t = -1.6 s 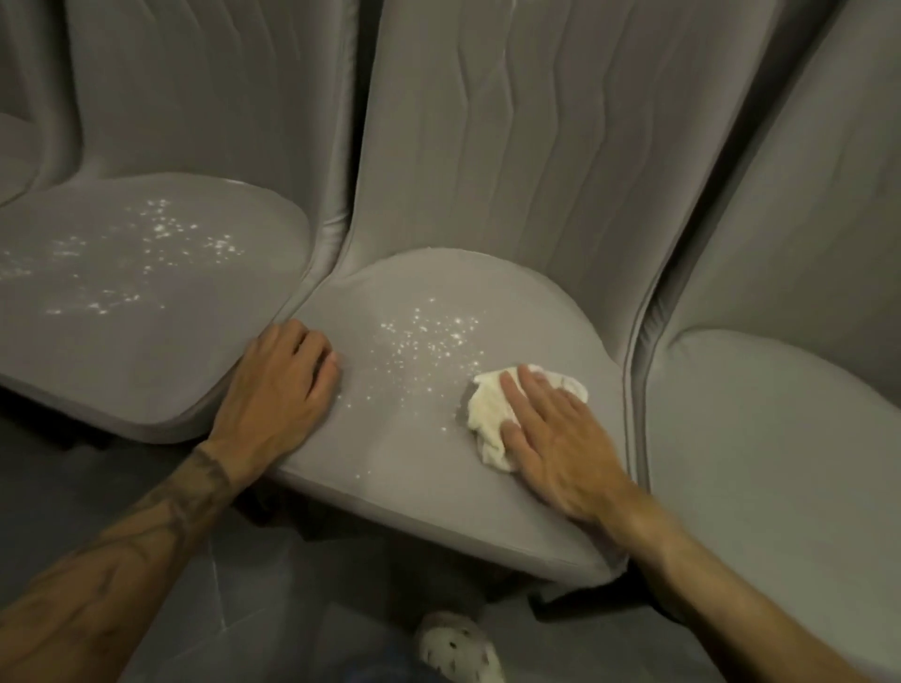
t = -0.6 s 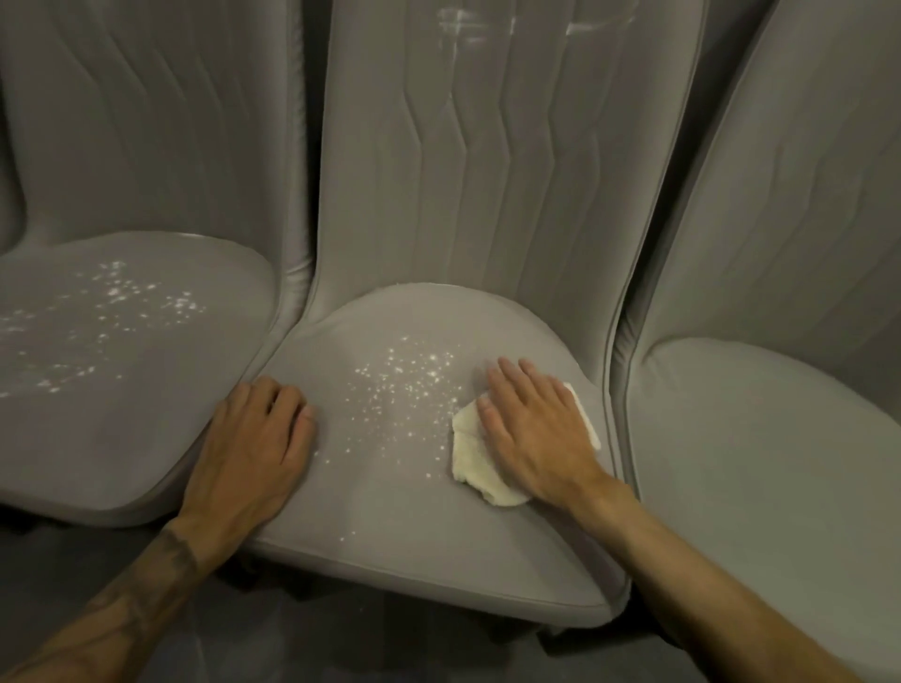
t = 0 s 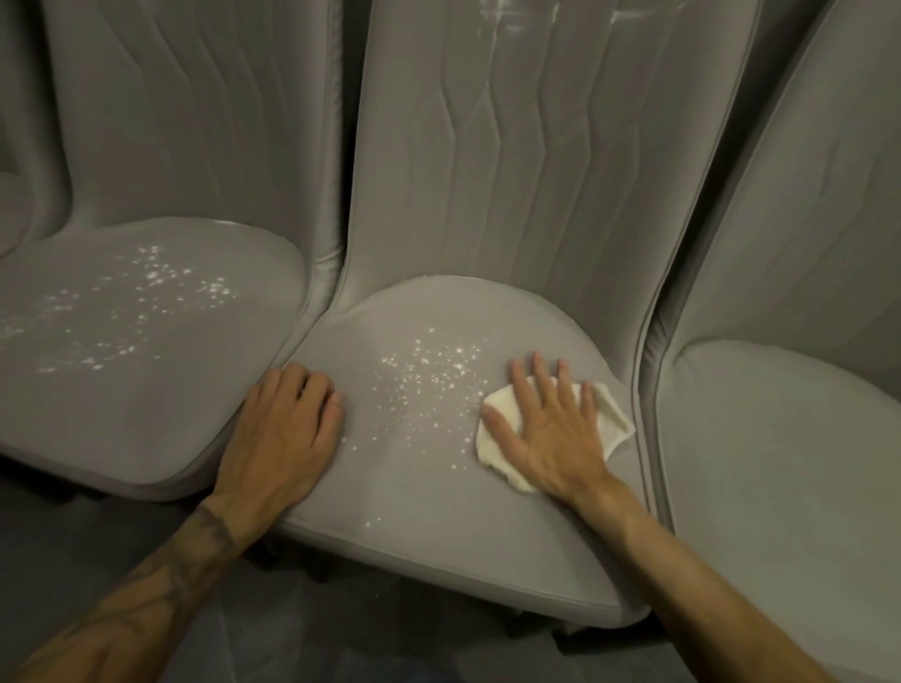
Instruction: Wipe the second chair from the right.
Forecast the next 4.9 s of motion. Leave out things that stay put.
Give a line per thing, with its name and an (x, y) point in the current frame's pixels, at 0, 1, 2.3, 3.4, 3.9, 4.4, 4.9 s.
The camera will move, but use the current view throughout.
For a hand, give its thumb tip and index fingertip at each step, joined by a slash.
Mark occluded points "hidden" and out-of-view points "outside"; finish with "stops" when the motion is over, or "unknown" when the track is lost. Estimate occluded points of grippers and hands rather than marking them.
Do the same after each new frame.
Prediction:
pale yellow-white cloth: (546, 434) (509, 417) (528, 373) (526, 351) (497, 323) (447, 322) (371, 331)
left hand: (326, 399)/(320, 402) (326, 399)/(321, 409) (328, 398)/(321, 410) (325, 399)/(322, 409) (322, 399)/(319, 410) (307, 392)/(303, 409) (262, 403)/(258, 401)
right hand: (490, 405)/(515, 359) (473, 404)/(496, 363) (494, 366)/(503, 342) (507, 338)/(500, 320) (474, 315)/(481, 294) (415, 319)/(429, 295) (335, 338)/(351, 305)

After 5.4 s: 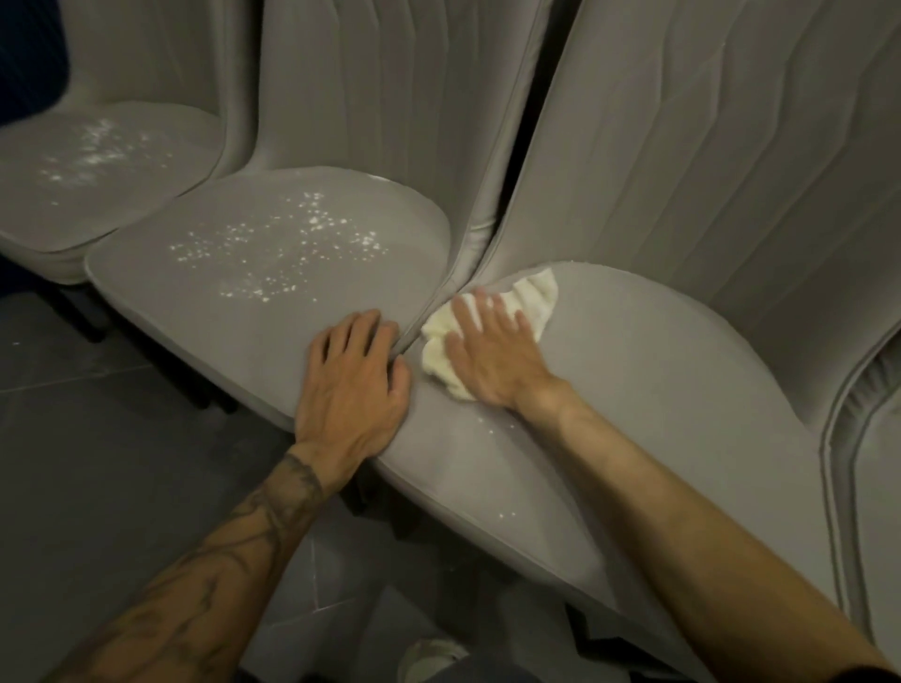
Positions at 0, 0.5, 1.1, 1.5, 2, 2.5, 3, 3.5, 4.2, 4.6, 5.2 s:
pale yellow-white cloth: (484, 331) (472, 398) (447, 402) (453, 419) (555, 411) (600, 482) (725, 571) (531, 432) (635, 303) (577, 282) (613, 284)
left hand: (395, 363)/(385, 337) (392, 360)/(384, 335) (390, 358)/(384, 337) (392, 361)/(386, 338) (393, 360)/(387, 336) (391, 359)/(385, 334) (393, 360)/(387, 334) (393, 357)/(385, 333) (503, 280)/(486, 268) (502, 285)/(493, 260) (497, 283)/(494, 259)
right hand: (450, 336)/(458, 299) (452, 401)/(448, 351) (411, 407)/(420, 354) (419, 427)/(429, 370) (518, 402)/(540, 358) (565, 479)/(573, 414) (696, 578)/(696, 515) (500, 430)/(500, 380) (622, 285)/(634, 272) (567, 263)/(583, 252) (608, 275)/(605, 277)

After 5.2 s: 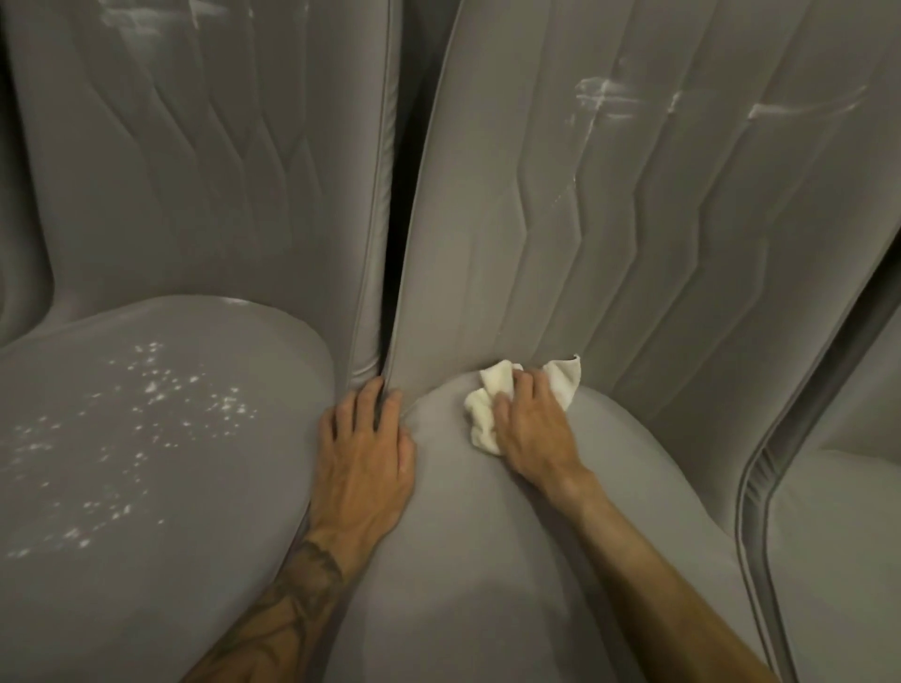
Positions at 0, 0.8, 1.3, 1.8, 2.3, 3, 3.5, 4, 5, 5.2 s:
pale yellow-white cloth: (518, 400) (471, 410) (653, 301) (788, 89) (862, 44) (808, 74) (831, 44) (737, 78) (681, 124) (799, 75)
left hand: (395, 432)/(388, 398) (396, 424)/(390, 400) (428, 370)/(413, 328) (516, 127)/(526, 23) (511, 126)/(521, 28) stops
right hand: (511, 397)/(509, 388) (467, 410)/(468, 384) (662, 304)/(698, 256) (796, 79)/outside (877, 18)/outside (780, 59)/outside (803, 12)/outside (708, 63)/outside (660, 128)/(700, 47) (772, 59)/outside

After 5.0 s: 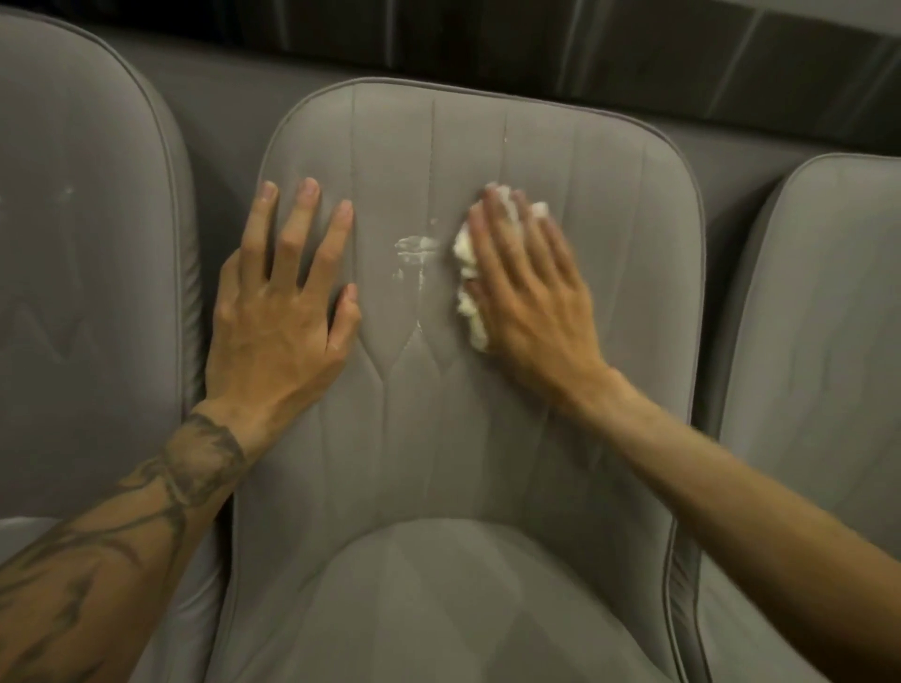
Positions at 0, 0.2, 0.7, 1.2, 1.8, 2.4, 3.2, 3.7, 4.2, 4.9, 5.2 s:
pale yellow-white cloth: (500, 268) (581, 224) (557, 262) (543, 339) (509, 427) (491, 395) (481, 302) (482, 327) (473, 411) (447, 427) (429, 450)
left hand: (341, 286)/(330, 204) (340, 285)/(329, 203) (339, 285)/(328, 204) (342, 286)/(330, 204) (342, 285)/(330, 202) (340, 285)/(328, 201) (343, 283)/(332, 201) (342, 285)/(331, 201) (339, 283)/(328, 201) (330, 300)/(318, 218) (307, 368)/(288, 294)
right hand: (482, 273)/(496, 206) (557, 213)/(598, 148) (531, 258)/(568, 199) (517, 341)/(548, 288) (487, 434)/(508, 382) (468, 395)/(484, 344) (461, 305)/(482, 250) (463, 332)/(478, 276) (452, 419)/(467, 368) (424, 430)/(430, 381) (406, 463)/(410, 413)

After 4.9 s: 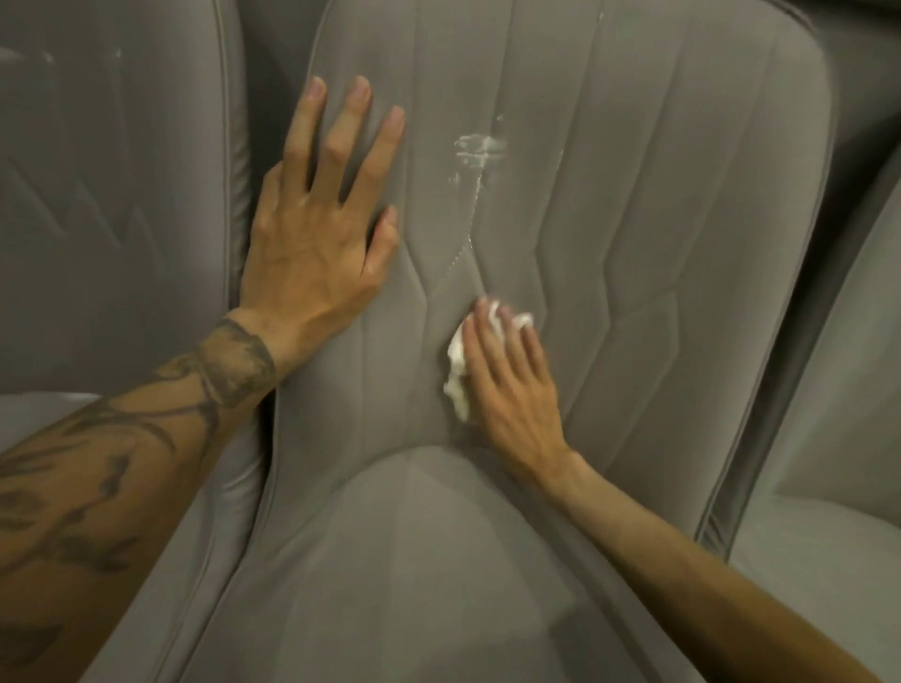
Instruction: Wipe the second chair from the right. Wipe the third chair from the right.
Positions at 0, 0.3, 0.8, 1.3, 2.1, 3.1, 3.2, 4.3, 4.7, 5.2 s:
pale yellow-white cloth: (489, 358) (468, 379) (460, 223) (465, 256) (465, 265) (377, 240) (396, 161) (389, 333) (324, 457) (128, 570)
left hand: (381, 203)/(376, 104) (353, 277)/(338, 192) (350, 292)/(336, 208) (343, 296)/(337, 214) (344, 297)/(335, 214) (295, 301)/(272, 218) (300, 303)/(282, 220) (286, 294)/(276, 221) (285, 295)/(277, 222) outside
right hand: (465, 358)/(477, 307) (443, 389)/(453, 338) (424, 228)/(455, 159) (436, 262)/(454, 199) (442, 268)/(459, 206) (353, 244)/(346, 175) (368, 155)/(371, 78) (372, 336)/(376, 279) (316, 464)/(305, 411) (92, 583)/(101, 493)

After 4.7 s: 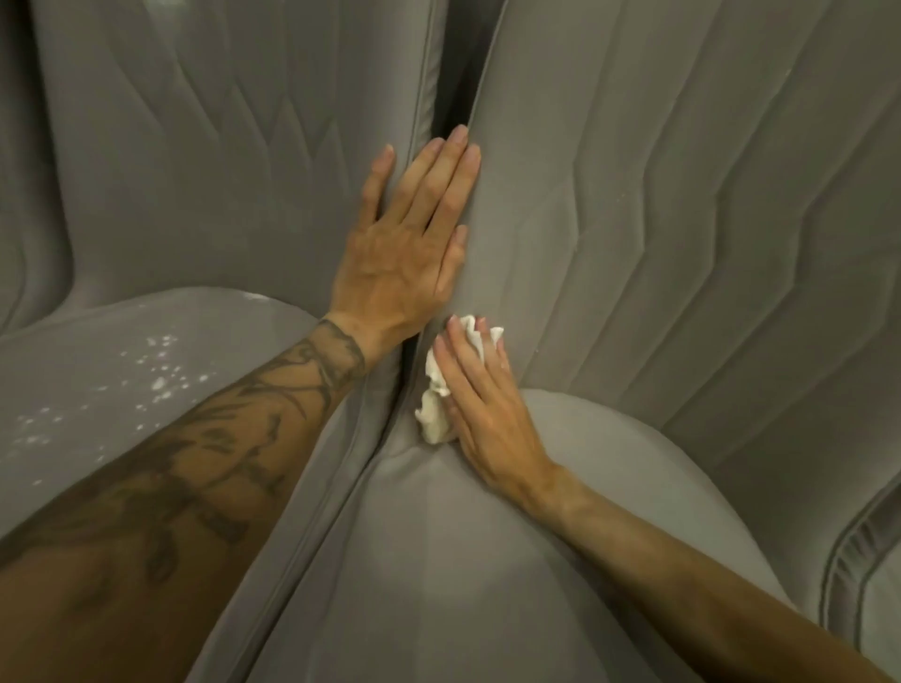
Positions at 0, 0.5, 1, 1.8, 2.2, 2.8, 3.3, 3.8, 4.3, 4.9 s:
pale yellow-white cloth: (459, 377) (311, 432) (287, 429) (281, 406) (282, 404) (266, 412) (231, 456) (33, 547) outside (185, 492)
left hand: (454, 219)/(459, 145) (130, 430)/(141, 366) outside outside outside outside outside stops
right hand: (451, 383)/(448, 333) (289, 435)/(295, 369) (227, 433)/(256, 388) (242, 405)/(298, 370) (262, 393)/(303, 356) (238, 397)/(288, 373) (184, 446)/(253, 412) outside/(86, 477) outside (159, 489)/(213, 442)

